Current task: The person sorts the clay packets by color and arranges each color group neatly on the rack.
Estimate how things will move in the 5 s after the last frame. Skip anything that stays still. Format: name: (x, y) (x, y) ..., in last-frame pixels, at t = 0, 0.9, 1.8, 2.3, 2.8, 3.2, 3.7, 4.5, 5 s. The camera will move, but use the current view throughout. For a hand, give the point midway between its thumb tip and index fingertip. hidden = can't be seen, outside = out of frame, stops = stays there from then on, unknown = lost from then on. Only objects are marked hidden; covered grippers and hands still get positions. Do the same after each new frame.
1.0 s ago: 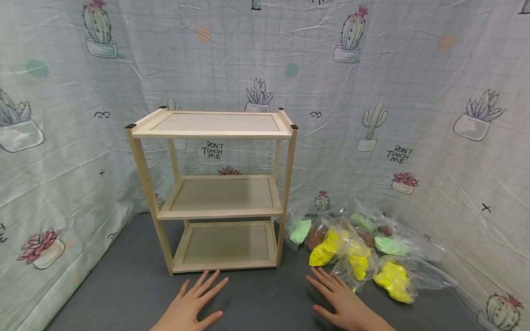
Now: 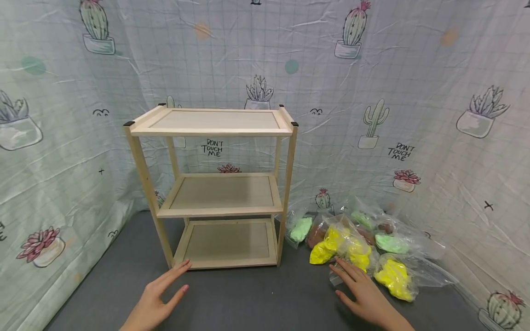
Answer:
bag of yellow clay: (328, 245) (328, 245) (328, 245) (326, 245) (325, 245) (326, 246) (330, 246) (339, 235) (346, 205)
left hand: (187, 277) (136, 243) (152, 239) (160, 236) stops
right hand: (330, 280) (348, 259) (330, 240) (330, 241) (328, 245) (329, 244) (332, 241) (342, 227) (354, 196)

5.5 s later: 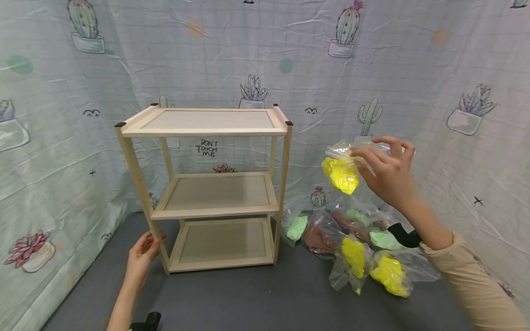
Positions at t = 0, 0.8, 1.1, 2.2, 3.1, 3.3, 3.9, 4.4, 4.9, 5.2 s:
bag of yellow clay: (344, 171) (310, 105) (289, 105) (256, 113) (234, 110) (222, 109) (194, 108) (182, 108) (172, 107) (172, 106)
right hand: (354, 158) (330, 90) (303, 88) (264, 125) (231, 130) (217, 130) (181, 131) (167, 133) (165, 138) (163, 140)

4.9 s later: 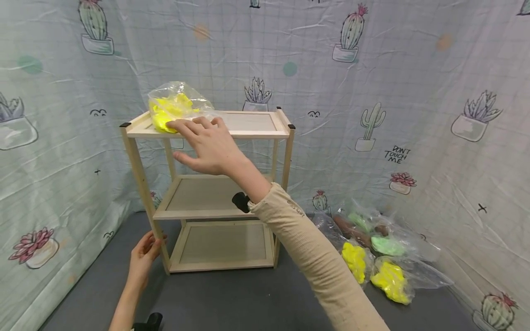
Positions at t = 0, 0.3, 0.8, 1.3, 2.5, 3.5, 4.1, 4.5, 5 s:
right hand: (167, 139) (165, 140) (174, 148) (205, 184) (279, 250) (337, 268) (345, 266) stops

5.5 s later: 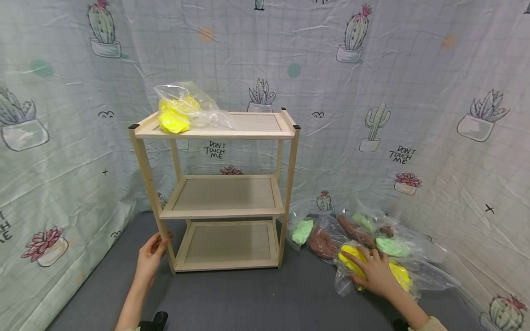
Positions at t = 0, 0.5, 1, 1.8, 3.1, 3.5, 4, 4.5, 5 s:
bag of yellow clay: (353, 263) (353, 263) (354, 263) (352, 251) (351, 179) (347, 154) (333, 120) (305, 97) (269, 103)
right hand: (345, 265) (347, 266) (349, 268) (348, 251) (348, 185) (345, 157) (333, 124) (304, 98) (271, 102)

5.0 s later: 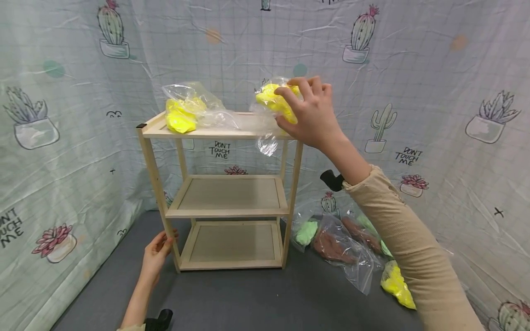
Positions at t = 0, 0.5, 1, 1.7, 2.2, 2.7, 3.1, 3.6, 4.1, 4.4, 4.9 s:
bag of yellow clay: (275, 104) (269, 113) (269, 118) (259, 117) (239, 115) (226, 113) (227, 113) (232, 114) stops
right hand: (276, 102) (268, 110) (278, 127) (263, 133) (242, 133) (227, 132) (228, 131) (246, 138) (265, 160) (278, 187) (308, 225)

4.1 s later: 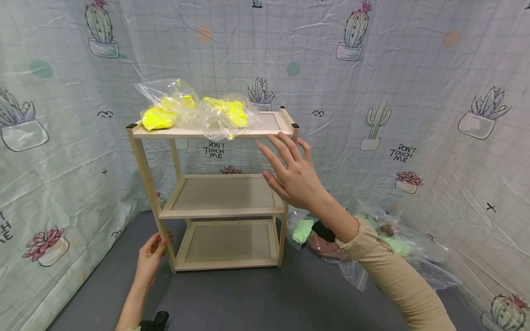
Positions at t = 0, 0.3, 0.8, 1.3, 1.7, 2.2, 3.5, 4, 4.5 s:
bag of yellow clay: (399, 272) (399, 272) (399, 272) (399, 272) (399, 272) (399, 272) (394, 280) stops
right hand: (260, 159) (273, 187) (304, 224) (329, 242) (351, 253) (384, 263) (390, 283) (390, 289) (392, 292)

